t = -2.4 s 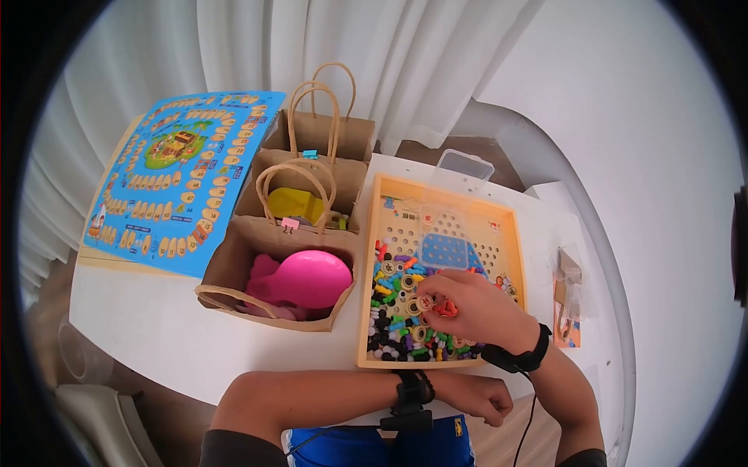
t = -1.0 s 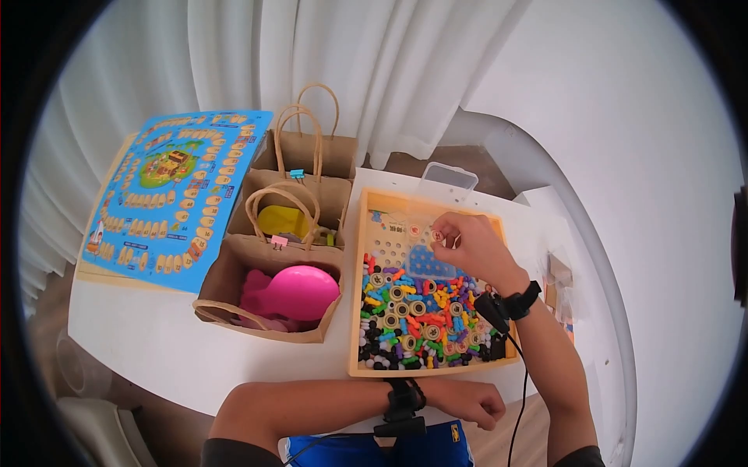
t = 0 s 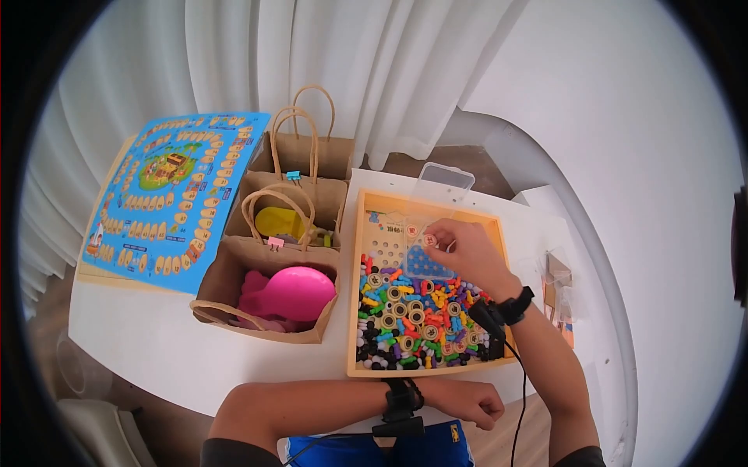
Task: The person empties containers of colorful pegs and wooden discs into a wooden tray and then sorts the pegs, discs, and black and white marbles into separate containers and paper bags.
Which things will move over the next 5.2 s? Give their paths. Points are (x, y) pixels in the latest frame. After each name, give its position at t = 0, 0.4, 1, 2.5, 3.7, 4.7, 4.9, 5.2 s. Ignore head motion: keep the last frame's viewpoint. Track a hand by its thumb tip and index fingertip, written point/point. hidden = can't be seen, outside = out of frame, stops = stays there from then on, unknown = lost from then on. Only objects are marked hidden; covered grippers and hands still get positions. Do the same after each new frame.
wooden disc with red character: (430, 242) (415, 244) (412, 237) stops
wooden disc with red character: hidden hidden hidden hidden hidden (484, 292) (439, 250) (426, 254)
left hand: (491, 427)/(476, 424) (491, 427)/(476, 424) (491, 428)/(476, 423) (522, 418)/(501, 414) (469, 336)/(482, 325) (471, 298)/(483, 286) (431, 258)/(438, 245) (421, 257)/(425, 246)
right hand: (429, 251)/(432, 239) (415, 253)/(423, 235) (419, 248)/(426, 230) (527, 255)/(526, 267) (524, 257)/(520, 264) stops

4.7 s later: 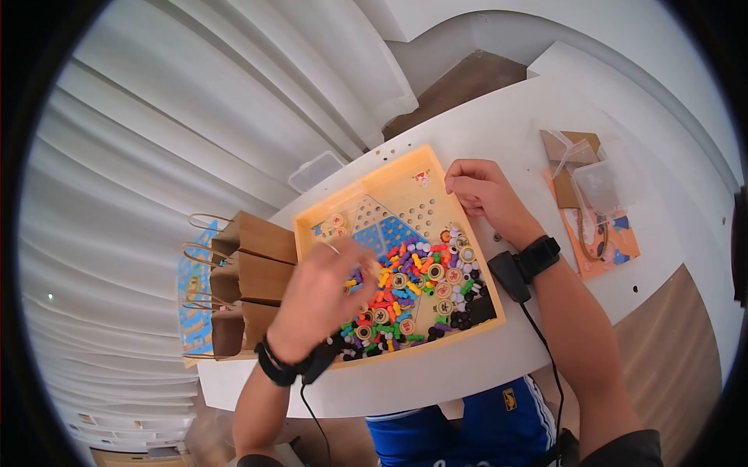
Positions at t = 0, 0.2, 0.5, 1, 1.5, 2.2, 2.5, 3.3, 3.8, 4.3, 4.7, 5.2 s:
wooden disc with red character: (374, 269) (337, 242) (341, 247) stops
wooden disc with red character: (453, 276) (453, 276) (453, 276) (453, 276) (453, 276) (453, 276) (453, 276) (455, 274) (455, 273) (455, 272) (455, 271) (344, 254)
wooden disc with red character: (443, 290) (443, 290) (443, 290) (443, 290) (443, 290) (443, 290) (443, 290) hidden hidden hidden hidden (336, 262)
left hand: (369, 279)/(372, 262) (341, 251)/(339, 236) (344, 250)/(341, 239) (345, 251)/(342, 234) (436, 283)/(441, 264) (429, 275)/(442, 262) (421, 268)/(427, 252) (456, 282)/(461, 266) (456, 280)/(463, 265) (455, 284)/(464, 267) (453, 280)/(460, 264) (346, 257)/(346, 245)

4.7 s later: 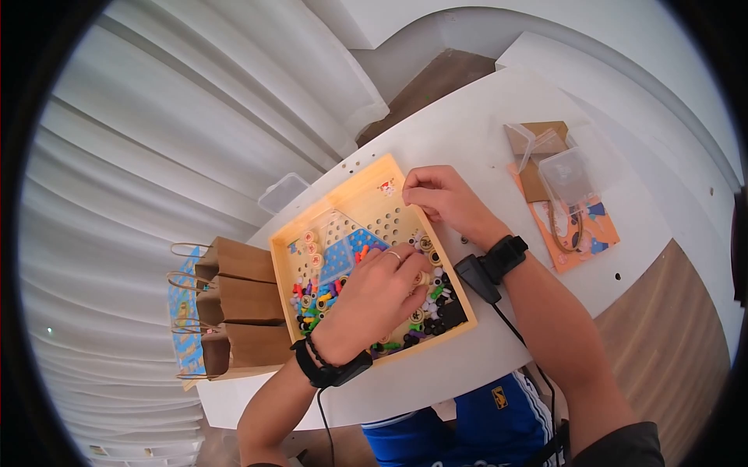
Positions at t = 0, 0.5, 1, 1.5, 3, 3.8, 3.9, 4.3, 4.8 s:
wooden disc with red character: (421, 278) (316, 270) (326, 256) stops
wooden disc with red character: hidden (310, 278) (317, 272) (331, 271) stops
left hand: (420, 287)/(424, 271) (318, 273)/(316, 261) (317, 275)/(317, 263) (310, 267)/(330, 251) (325, 254)/(322, 246) (373, 299)/(376, 285) (366, 296)/(370, 283) (277, 280)/(281, 285) (266, 304)/(277, 316)

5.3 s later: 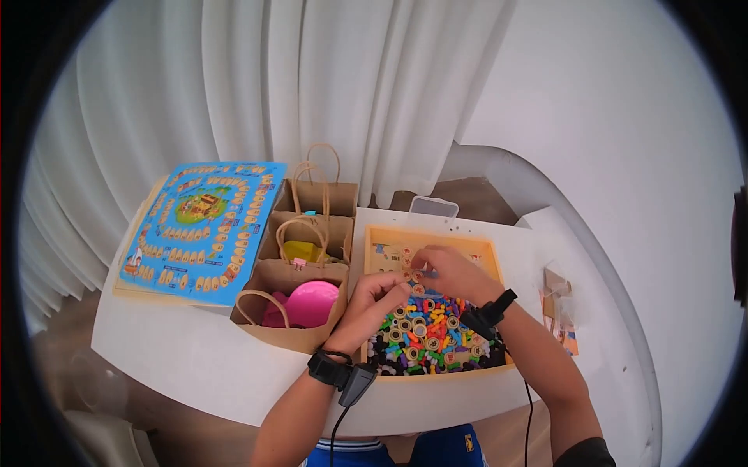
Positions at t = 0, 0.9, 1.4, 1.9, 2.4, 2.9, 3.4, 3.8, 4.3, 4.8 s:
wooden disc with red character: hidden hidden hidden hidden hidden (425, 327) (425, 328) (425, 329) (424, 330) (435, 315)
right hand: (421, 278)/(418, 266) (418, 289)/(421, 278) (420, 288)/(422, 276) (407, 285)/(417, 280) (415, 333)/(416, 314) (427, 334)/(428, 323) (429, 344)/(426, 333) (425, 346)/(421, 332) (429, 337)/(426, 327) (430, 321)/(428, 312)

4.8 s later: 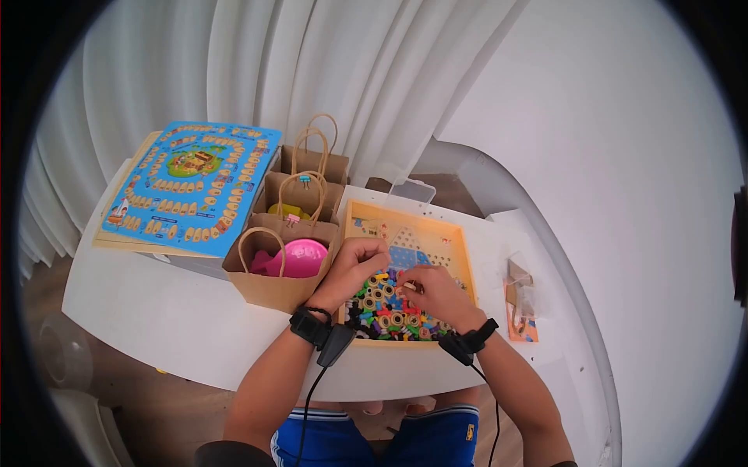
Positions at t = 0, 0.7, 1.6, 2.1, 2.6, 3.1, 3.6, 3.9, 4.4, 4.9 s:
wooden disc with red character: (409, 286) (399, 296) (455, 309) (451, 286) (446, 261) (388, 230) hidden hidden hidden hidden
right hand: (404, 290)/(402, 283) (398, 302)/(396, 289) (450, 315)/(448, 304) (444, 317)/(442, 299) (444, 273)/(443, 258) (394, 235)/(390, 224) (413, 258)/(412, 250) (439, 311)/(436, 304) (431, 332)/(426, 323) (435, 327)/(430, 319)

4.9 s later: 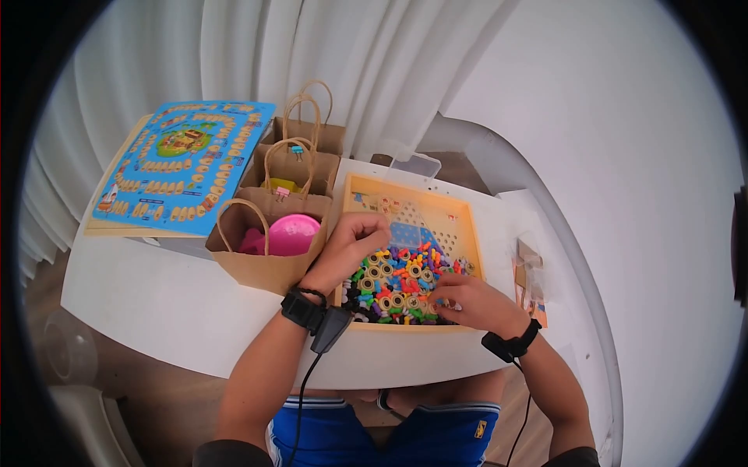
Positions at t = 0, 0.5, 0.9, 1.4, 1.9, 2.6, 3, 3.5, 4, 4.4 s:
wooden disc with red character: (435, 302) (433, 304) (414, 282) (412, 281) (422, 254) (412, 217) hidden hidden hidden hidden
right hand: (440, 310)/(435, 302) (438, 312)/(434, 300) (420, 289)/(421, 277) (418, 289)/(415, 276) (419, 264)/(416, 248) (411, 219)/(419, 217) (436, 284)/(430, 270) (436, 291)/(431, 273) (447, 288)/(446, 274) (438, 277)/(431, 263)

